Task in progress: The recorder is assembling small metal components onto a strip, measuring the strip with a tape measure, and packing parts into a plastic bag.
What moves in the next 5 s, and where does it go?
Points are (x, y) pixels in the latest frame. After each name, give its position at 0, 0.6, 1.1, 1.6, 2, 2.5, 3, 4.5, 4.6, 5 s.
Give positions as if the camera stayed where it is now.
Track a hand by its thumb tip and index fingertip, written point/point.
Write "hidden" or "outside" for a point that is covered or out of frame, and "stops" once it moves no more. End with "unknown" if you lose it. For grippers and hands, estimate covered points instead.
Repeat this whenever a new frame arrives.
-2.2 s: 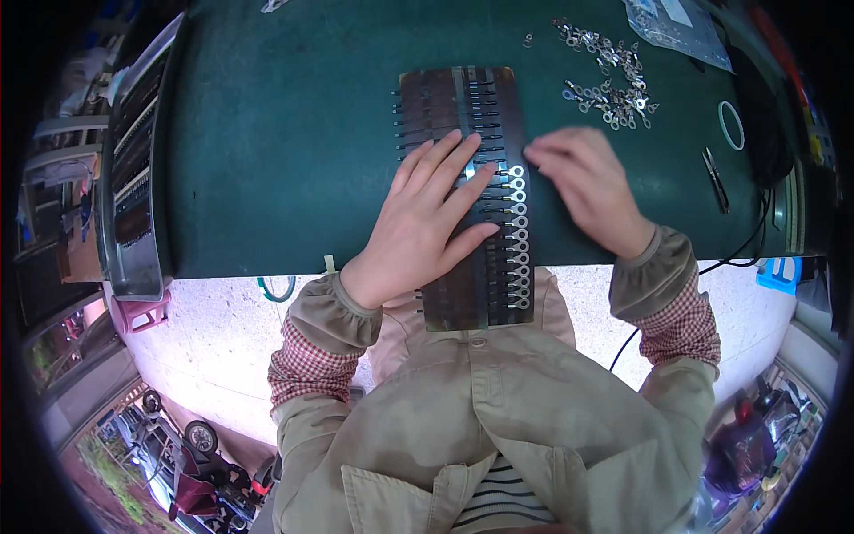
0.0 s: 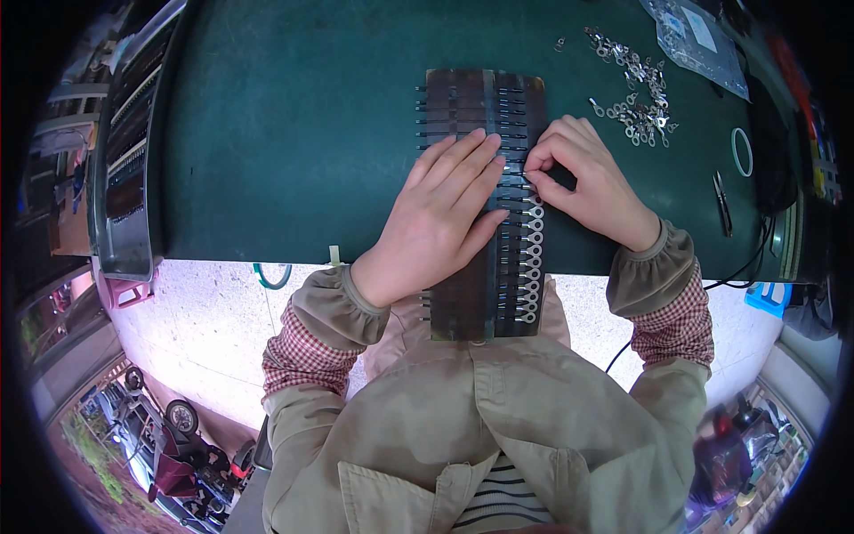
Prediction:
silver ring terminal: hidden hidden hidden (568, 140) (537, 165) (525, 172) (533, 171) (535, 181) stops
silver ring terminal: hidden hidden hidden hidden hidden hidden hidden (578, 135) (574, 135) (547, 156)
right hand: (533, 175)/(541, 168) (563, 192)/(549, 174) (577, 148)/(570, 127) (571, 141)/(580, 134) (545, 166)/(555, 158) (536, 171)/(537, 163) (563, 187)/(545, 170) (584, 153)/(587, 146) (581, 141)/(587, 132) (553, 154)/(562, 149)

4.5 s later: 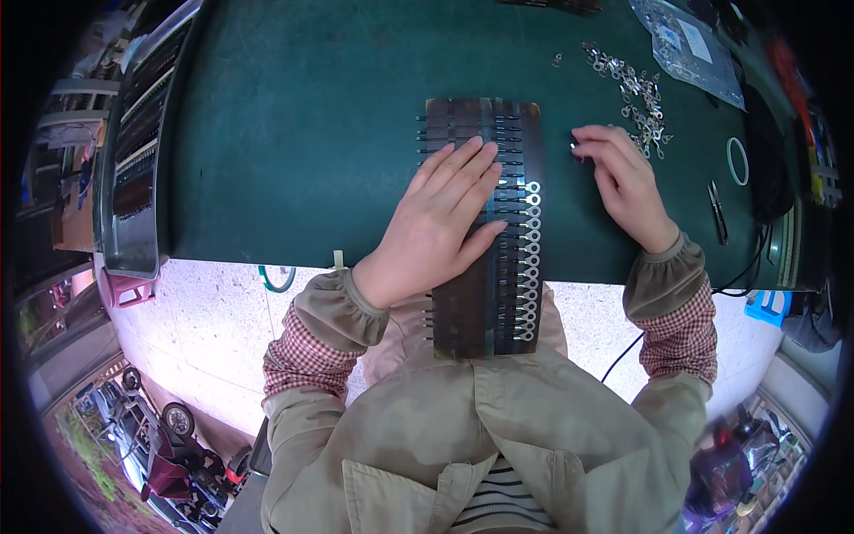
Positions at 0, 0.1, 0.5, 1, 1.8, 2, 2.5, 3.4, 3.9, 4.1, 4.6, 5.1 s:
silver ring terminal: (574, 146) (571, 146) (544, 166) (521, 178) (530, 177) (530, 175) (532, 187) stops
silver ring terminal: hidden hidden hidden hidden hidden hidden hidden (558, 154) (519, 172) (520, 171) (533, 170) (530, 178)
left hand: (496, 225)/(497, 168) (493, 224)/(500, 166) (493, 224)/(502, 166) (496, 224)/(497, 169) (500, 234)/(515, 175) (496, 232)/(510, 173) (482, 216)/(496, 157) (493, 221)/(500, 164) unknown
right hand: (581, 164)/(583, 157) (579, 152)/(584, 143) (551, 165)/(559, 160) (527, 177)/(535, 170) (558, 198)/(542, 177) (556, 196)/(539, 175) (580, 159)/(576, 137) (564, 158)/(570, 150) (528, 173)/(533, 166) (534, 174)/(533, 164) (562, 189)/(547, 168) (619, 131)/(621, 121)

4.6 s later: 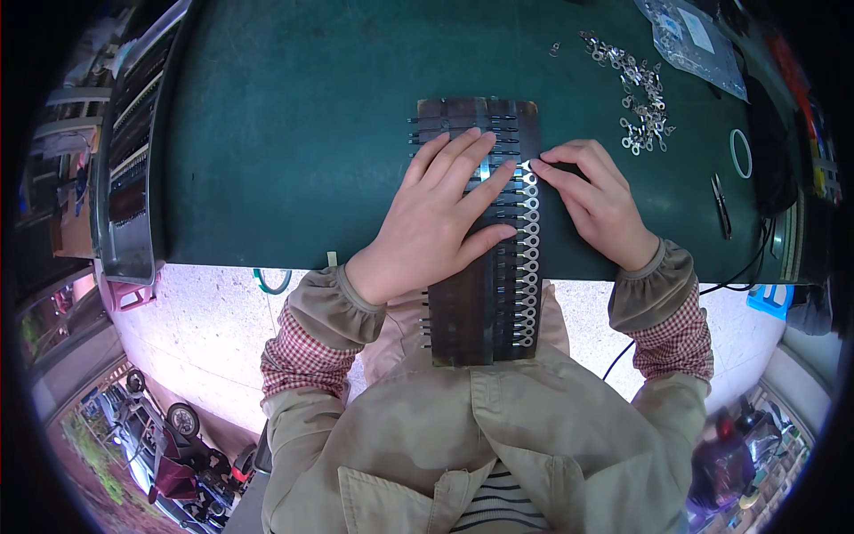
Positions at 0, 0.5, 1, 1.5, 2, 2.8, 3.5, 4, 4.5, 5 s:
silver ring terminal: hidden (612, 120) (570, 134) (552, 146) (514, 159) (522, 160) (525, 168) stops
silver ring terminal: hidden hidden hidden hidden hidden hidden (563, 125) (518, 150) (513, 154) (520, 152)
left hand: (500, 231)/(510, 163) (494, 213)/(491, 155) (496, 219)/(491, 159) (494, 219)/(494, 158) (494, 219)/(494, 159) (507, 224)/(506, 158) (489, 214)/(491, 149) unknown
right hand: (559, 183)/(543, 162) (617, 121)/(619, 111) (586, 125)/(589, 114) (563, 144)/(569, 135) (523, 160)/(531, 153) (561, 178)/(535, 159) (575, 123)/(581, 116) (528, 147)/(536, 140) (521, 152)/(526, 144) (553, 166)/(538, 148)

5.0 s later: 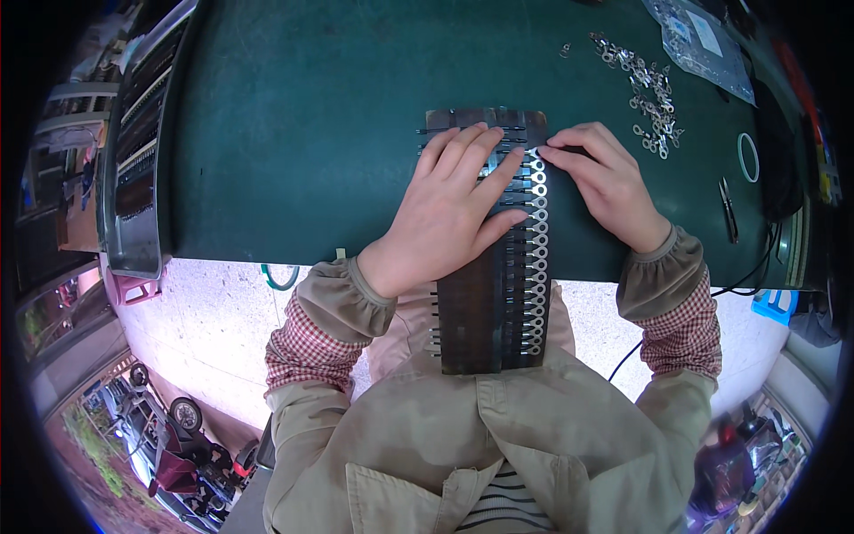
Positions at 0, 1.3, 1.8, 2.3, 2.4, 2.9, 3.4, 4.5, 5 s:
silver ring terminal: hidden (569, 128) (540, 142) (526, 143) (526, 143) (538, 146) stops
silver ring terminal: hidden hidden hidden hidden hidden hidden hidden (563, 125) (535, 129)
right hand: (567, 167)/(552, 148) (578, 132)/(581, 121) (554, 141)/(559, 135) (536, 145)/(540, 136) (538, 144)/(539, 135) (573, 169)/(551, 143) (586, 164)/(569, 136) (570, 125)/(578, 118) (542, 129)/(547, 123)

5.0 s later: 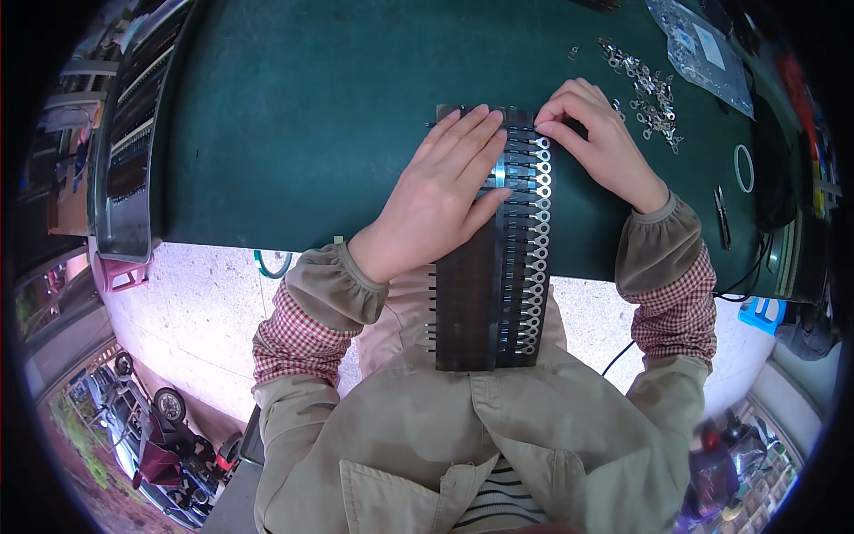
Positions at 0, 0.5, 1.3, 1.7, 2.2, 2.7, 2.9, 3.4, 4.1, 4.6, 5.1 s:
dark brown board with wired components: hidden hidden (488, 238) (487, 240) (491, 241) (466, 144) stops
silver ring terminal: (536, 127) (528, 129) (537, 131) (533, 131) (523, 39) (523, 39) (523, 39) hidden hidden hidden hidden
right hand: (543, 127)/(548, 122) (537, 128)/(541, 123) (568, 159)/(547, 133) (559, 160)/(537, 135) (572, 139)/(561, 111) (563, 143)/(549, 107) (593, 126)/(584, 84) (616, 388)/(581, 367) (566, 213)/(544, 179) (546, 226)/(528, 188) (546, 224)/(526, 186)

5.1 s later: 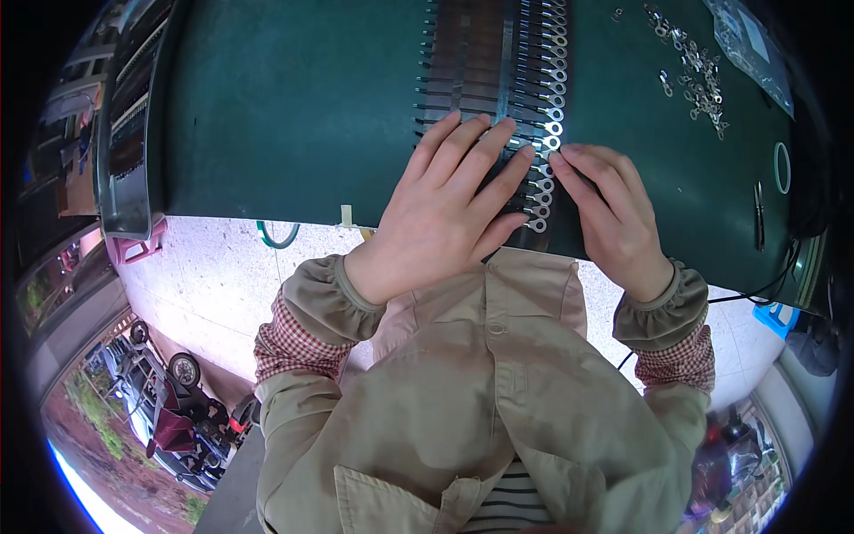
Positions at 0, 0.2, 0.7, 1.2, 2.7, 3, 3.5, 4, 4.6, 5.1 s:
roll of yellow tape: (366, 235) (366, 235) (366, 235) (366, 235) (376, 237) (386, 249) (525, 262) (515, 298) (546, 283) (543, 276)
left hand: (511, 220)/(529, 154) (512, 220)/(530, 155) (506, 224)/(528, 168) (503, 217)/(524, 162) (347, 216)/(364, 198) (365, 257)/(395, 252) (530, 255)/(553, 257) (527, 272)/(551, 256) (538, 280)/(564, 285) unknown
right hand: (578, 200)/(559, 157) (580, 199)/(561, 158) (576, 204)/(563, 167) (575, 200)/(558, 163) (659, 93)/(663, 57) (630, 89)/(622, 55) (558, 244)/(551, 230) (760, 55)/(751, 48) outside outside

